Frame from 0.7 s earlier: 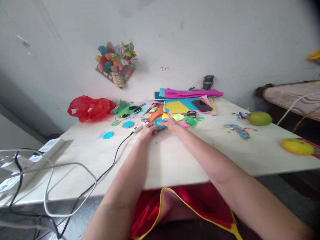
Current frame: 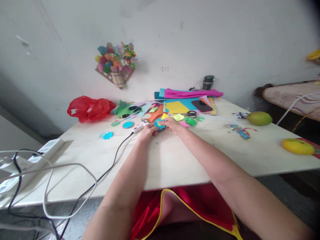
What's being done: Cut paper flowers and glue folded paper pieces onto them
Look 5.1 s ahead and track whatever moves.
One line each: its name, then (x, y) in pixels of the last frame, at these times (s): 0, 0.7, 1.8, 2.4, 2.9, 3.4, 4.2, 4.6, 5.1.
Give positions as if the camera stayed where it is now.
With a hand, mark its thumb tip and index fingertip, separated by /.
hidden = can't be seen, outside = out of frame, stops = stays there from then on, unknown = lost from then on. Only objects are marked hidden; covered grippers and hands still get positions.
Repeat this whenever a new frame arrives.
blue paper flower with yellow center: (159, 123) (159, 124) (159, 123) (158, 121) (158, 120) (154, 121) (139, 117) (134, 118) (132, 123)
left hand: (159, 127)/(156, 130) (159, 127)/(156, 130) (158, 127)/(155, 129) (156, 125)/(154, 127) (135, 117)/(136, 115) (134, 127)/(133, 121) (129, 125)/(130, 125) (127, 126)/(126, 127) (125, 125)/(125, 123)
right hand: (158, 123)/(162, 125) (157, 124)/(162, 124) (157, 122)/(162, 124) (158, 119)/(162, 122) (159, 119)/(162, 122) (156, 121)/(159, 124) (142, 118)/(143, 120) (137, 117)/(137, 118) (135, 118)/(137, 117)

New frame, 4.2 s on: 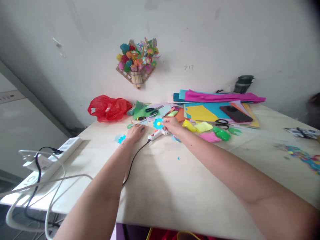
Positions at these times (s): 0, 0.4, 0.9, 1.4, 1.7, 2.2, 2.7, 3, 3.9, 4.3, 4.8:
blue paper flower with yellow center: (158, 123) (152, 122) (149, 127) stops
left hand: (145, 129)/(146, 128) (143, 129)/(142, 131) (141, 129)/(141, 126) (160, 136)/(155, 133) (147, 128)/(146, 129) (148, 131)/(151, 128) (157, 116)/(159, 121) (172, 129)/(178, 133) (174, 129)/(179, 133) (180, 132)/(181, 132) (183, 134)/(181, 138)
right hand: (161, 123)/(163, 127) (155, 122)/(155, 122) (152, 122)/(154, 120) (170, 117)/(168, 118) (187, 123)/(184, 122) (194, 128)/(190, 125) (186, 132)/(184, 128) (184, 135)/(184, 135) (187, 132)/(186, 133) (185, 133)/(179, 133) (209, 126)/(206, 125)

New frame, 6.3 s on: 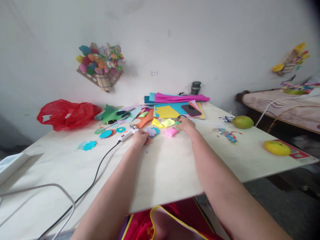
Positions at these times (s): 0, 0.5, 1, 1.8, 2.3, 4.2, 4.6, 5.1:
bag of green clay: (178, 124) hidden hidden hidden hidden (154, 130) (155, 136) (153, 138)
left hand: (149, 134)/(150, 137) (149, 135)/(149, 137) (149, 136)/(150, 137) (150, 135)/(149, 137) (151, 129)/(147, 130) unknown

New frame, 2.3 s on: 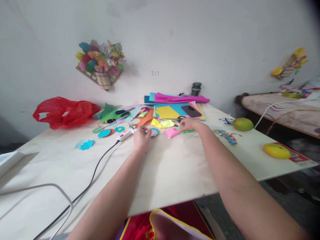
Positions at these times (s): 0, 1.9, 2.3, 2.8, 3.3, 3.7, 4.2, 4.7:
bag of green clay: hidden (155, 131) (155, 136) (154, 139) (152, 138) (152, 140) stops
right hand: (180, 132)/(181, 128) (158, 124)/(157, 126) (159, 130)/(157, 128) (157, 130)/(158, 130) (158, 127)/(156, 128) (159, 132)/(156, 130) (158, 132)/(160, 133) (160, 133)/(156, 131)

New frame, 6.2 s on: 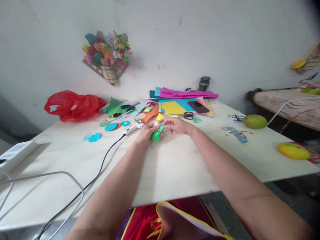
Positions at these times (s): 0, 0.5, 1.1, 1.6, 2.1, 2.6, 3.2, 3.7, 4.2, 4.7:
lilac paper flower: hidden hidden (153, 127) (155, 127) (157, 126) (157, 126) (157, 126) (157, 125) (157, 121) (156, 122)
bag of green clay: (157, 134) (156, 133) (168, 137) (166, 142) stops
left hand: (161, 126)/(160, 127) (159, 124)/(157, 126) (174, 133)/(171, 128) (168, 127)/(165, 128) (152, 123)/(151, 124) (158, 128)/(153, 127) (156, 128)/(156, 122) (155, 124)/(154, 124) (157, 122)/(156, 124) (157, 122)/(155, 125)
right hand: (164, 128)/(163, 127) (170, 118)/(168, 119) (173, 112)/(175, 113) (171, 114)/(173, 117) (170, 117)/(169, 117) (164, 120)/(165, 121) stops

